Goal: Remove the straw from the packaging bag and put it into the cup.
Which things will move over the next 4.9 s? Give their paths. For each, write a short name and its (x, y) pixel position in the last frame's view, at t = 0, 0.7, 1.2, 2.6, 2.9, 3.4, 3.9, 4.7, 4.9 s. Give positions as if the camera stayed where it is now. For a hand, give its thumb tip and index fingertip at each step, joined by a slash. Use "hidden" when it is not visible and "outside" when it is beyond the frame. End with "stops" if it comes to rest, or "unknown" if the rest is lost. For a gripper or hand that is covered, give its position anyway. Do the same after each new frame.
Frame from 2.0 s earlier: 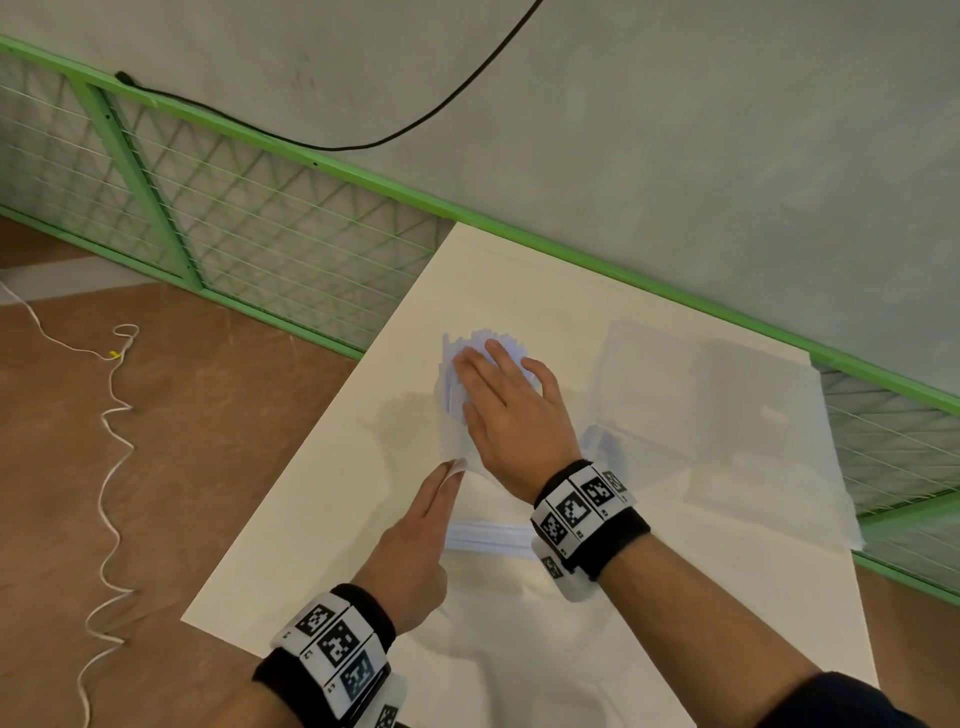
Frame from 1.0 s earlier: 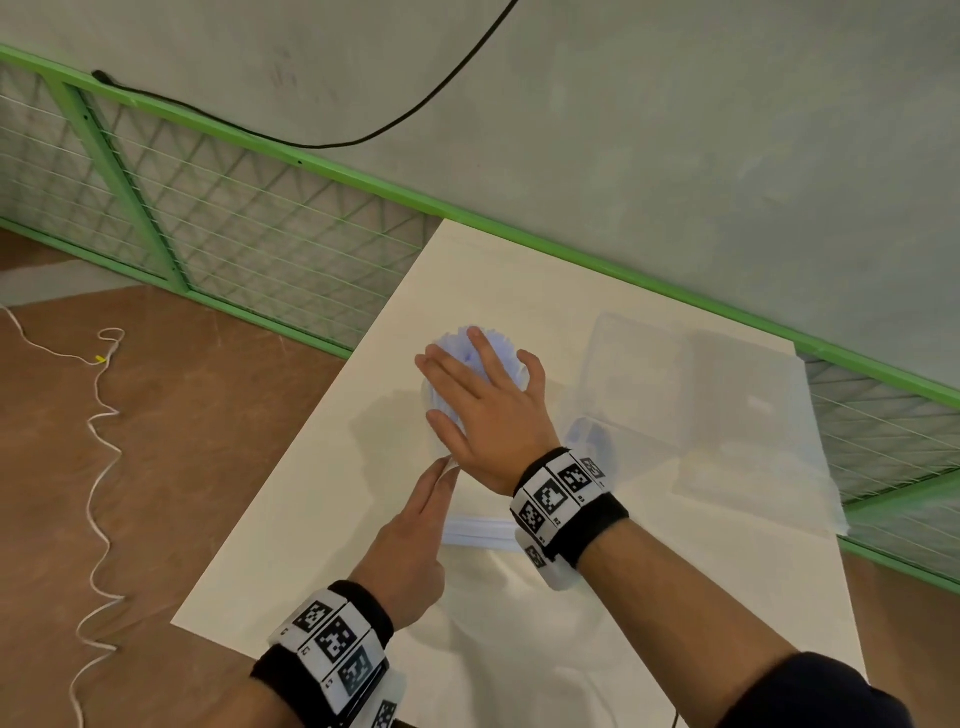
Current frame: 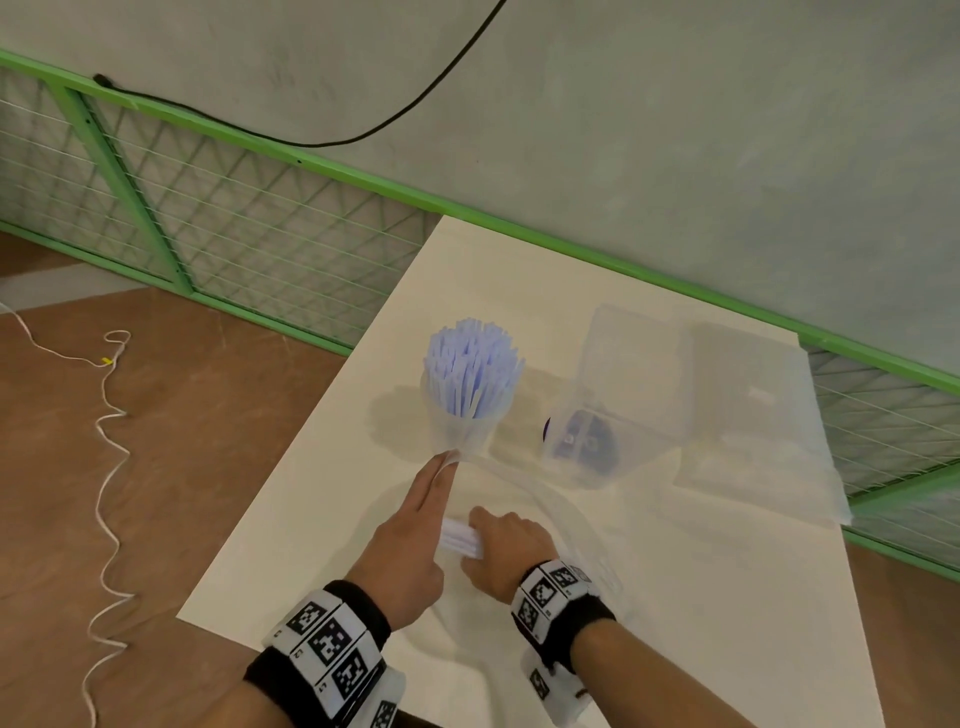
bundle of blue wrapped straws: (483, 542) (548, 535) (540, 343) hidden hidden hidden hidden hidden hidden
left hand: (419, 564)/(460, 456) (430, 549)/(457, 445) (423, 557)/(460, 454) (426, 558)/(452, 457) (425, 562)/(455, 459) (418, 559)/(452, 454) (416, 559)/(450, 455) (412, 553)/(446, 449) (411, 555)/(442, 449)
right hand: (468, 547)/(477, 535) (513, 525)/(530, 563) (524, 321)/(527, 337) (453, 406)/(448, 331) (451, 379)/(447, 346) (475, 377)/(462, 361) (472, 399)/(470, 357) (448, 345)/(476, 301) (434, 339)/(460, 296)

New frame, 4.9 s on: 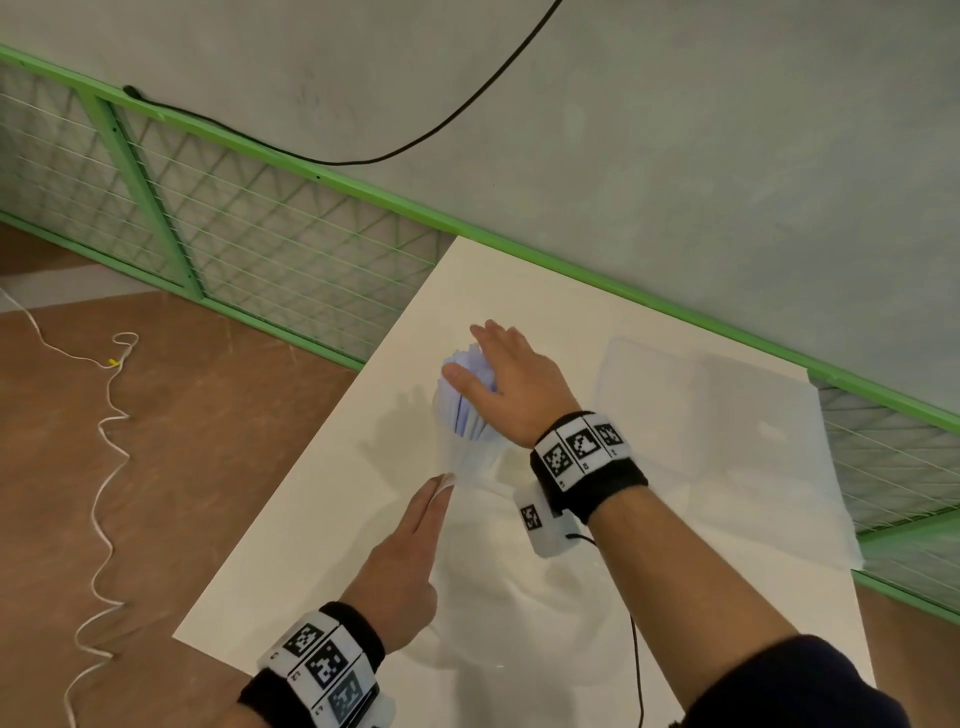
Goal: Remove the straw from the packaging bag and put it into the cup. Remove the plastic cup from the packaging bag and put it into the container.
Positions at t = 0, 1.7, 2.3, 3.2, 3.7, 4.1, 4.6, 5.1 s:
thin clear plastic bag: (511, 587) hidden hidden (748, 647) stops

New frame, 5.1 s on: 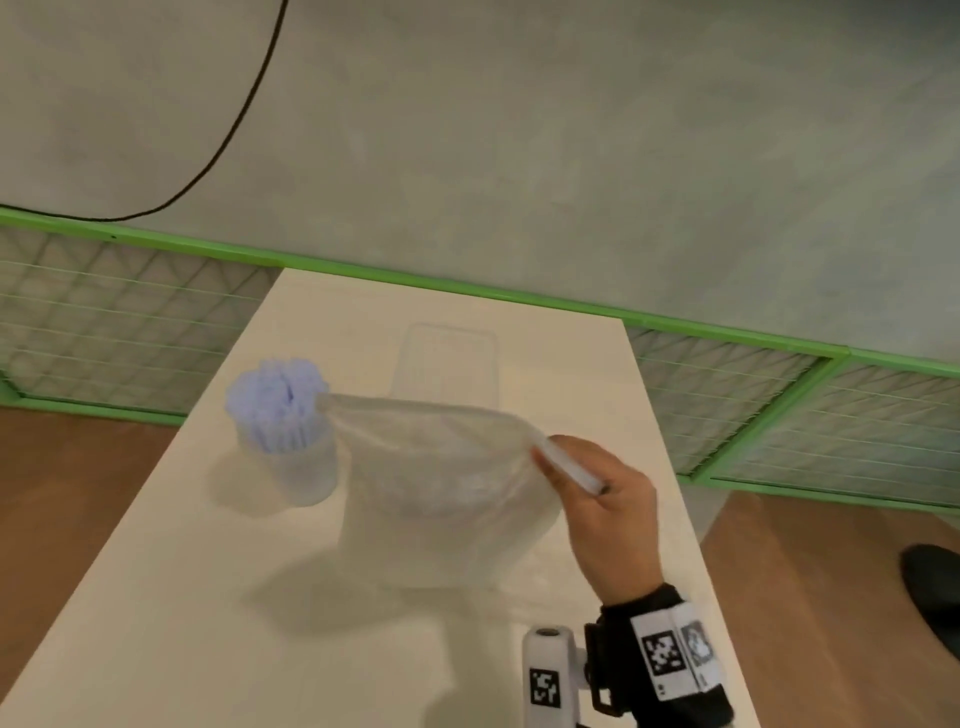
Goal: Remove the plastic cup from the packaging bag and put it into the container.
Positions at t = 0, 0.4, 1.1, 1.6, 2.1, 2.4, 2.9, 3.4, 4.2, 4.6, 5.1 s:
zip bag of clear straws: hidden hidden (404, 517) (413, 501) (429, 499) (424, 496) (417, 503) (422, 508) (430, 524) (428, 515) (429, 525)

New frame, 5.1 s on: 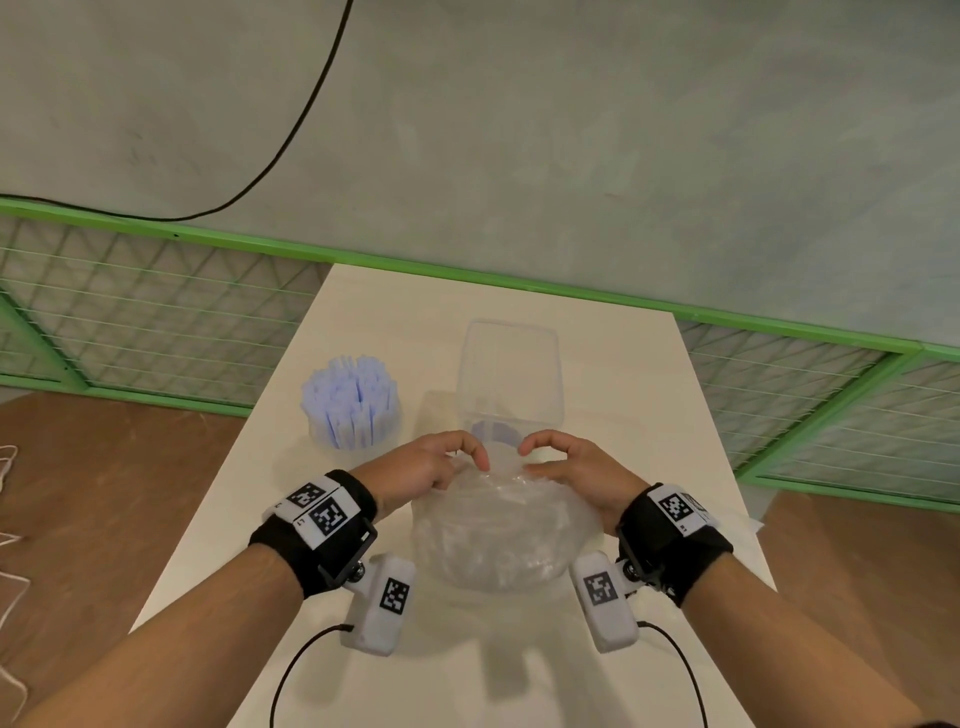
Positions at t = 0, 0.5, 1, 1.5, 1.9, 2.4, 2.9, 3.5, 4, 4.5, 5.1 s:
zip bag of clear straws: (501, 525) (504, 544) (498, 539) (483, 533) (484, 523) (482, 523) (477, 543) (477, 559) (481, 573) (481, 564) (490, 533)
left hand: (448, 487)/(484, 475) (428, 497)/(463, 494) (423, 569)/(441, 519) (420, 533)/(422, 528) (455, 568)/(442, 530) (459, 609)/(461, 588) (448, 611)/(432, 483) (447, 646)/(448, 492) (445, 647)/(474, 502) (458, 629)/(436, 506) (479, 610)/(427, 495)
right hand: (519, 470)/(517, 456) (620, 545)/(551, 498) (576, 541)/(594, 520) (547, 531)/(571, 499) (553, 521)/(546, 513) (515, 579)/(529, 577) (507, 611)/(530, 468) (509, 650)/(509, 459) (528, 651)/(499, 468) (507, 658)/(513, 488) (503, 603)/(521, 496)

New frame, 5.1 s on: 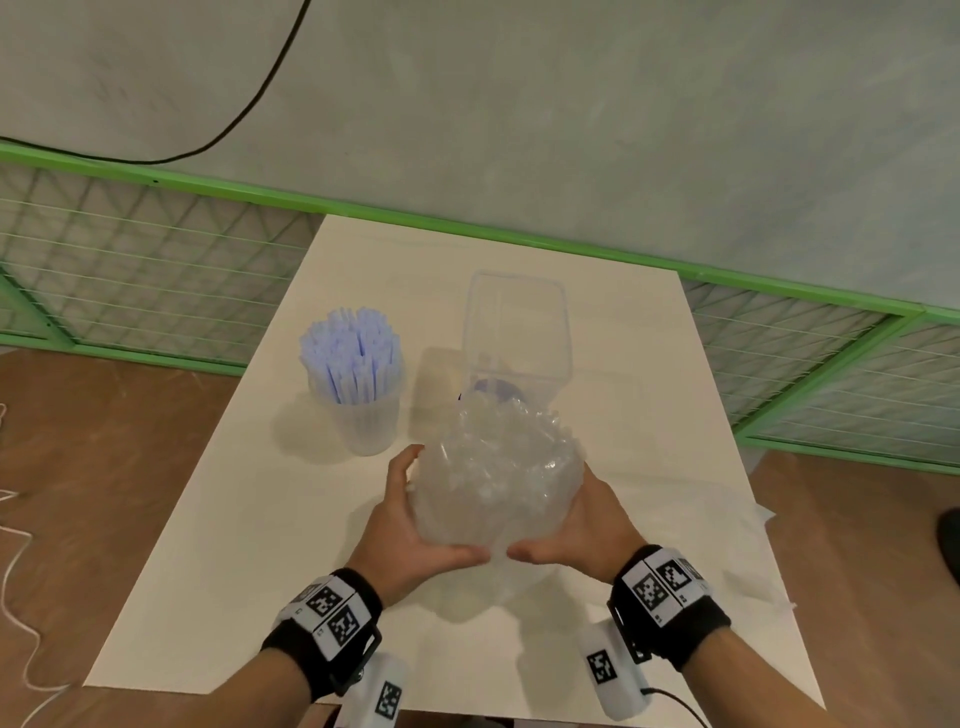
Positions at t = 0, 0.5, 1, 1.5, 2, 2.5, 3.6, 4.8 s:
zip bag of clear straws: (497, 488) (470, 481) (466, 480) (429, 480) (428, 476) (422, 479) (413, 477) (426, 478)
bundle of clear straws: hidden hidden hidden hidden hidden (510, 450) (439, 411) (519, 294)
left hand: (486, 561)/(433, 450) (462, 566)/(406, 448) (461, 543)/(426, 470) (428, 551)/(391, 472) (425, 545)/(389, 476) (440, 544)/(396, 491) (437, 543)/(392, 483) (434, 542)/(390, 477)
right hand: (510, 555)/(527, 452) (471, 559)/(506, 447) (479, 542)/(489, 444) (419, 535)/(460, 443) (481, 508)/(494, 423) (484, 480)/(479, 438) (449, 415)/(458, 399) (555, 166)/(566, 163)

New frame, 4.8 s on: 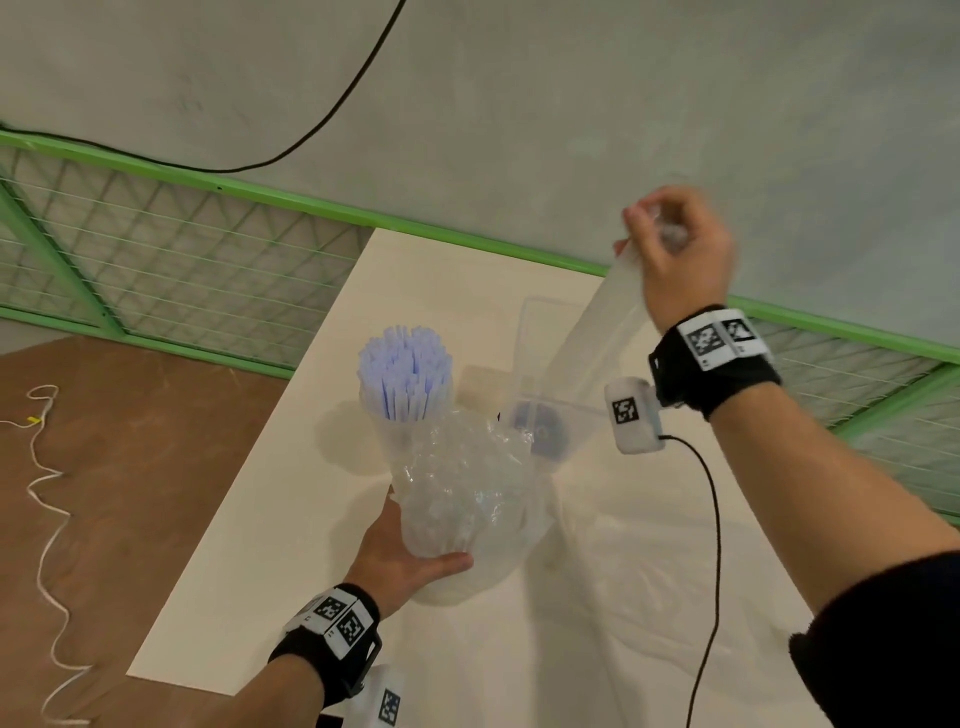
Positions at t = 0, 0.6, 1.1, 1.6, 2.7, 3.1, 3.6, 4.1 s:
bundle of clear straws: (598, 333) (543, 354) stops
bundle of clear straws: hidden hidden hidden (525, 461) (526, 437) (527, 430) (636, 344) (592, 352)
right hand: (629, 203)/(641, 202) (559, 428)/(522, 387) (512, 480)/(501, 439) (511, 458)/(501, 437) (505, 428)/(506, 406) (519, 396)/(509, 363) (695, 238)/(720, 208) (598, 279)/(598, 258)

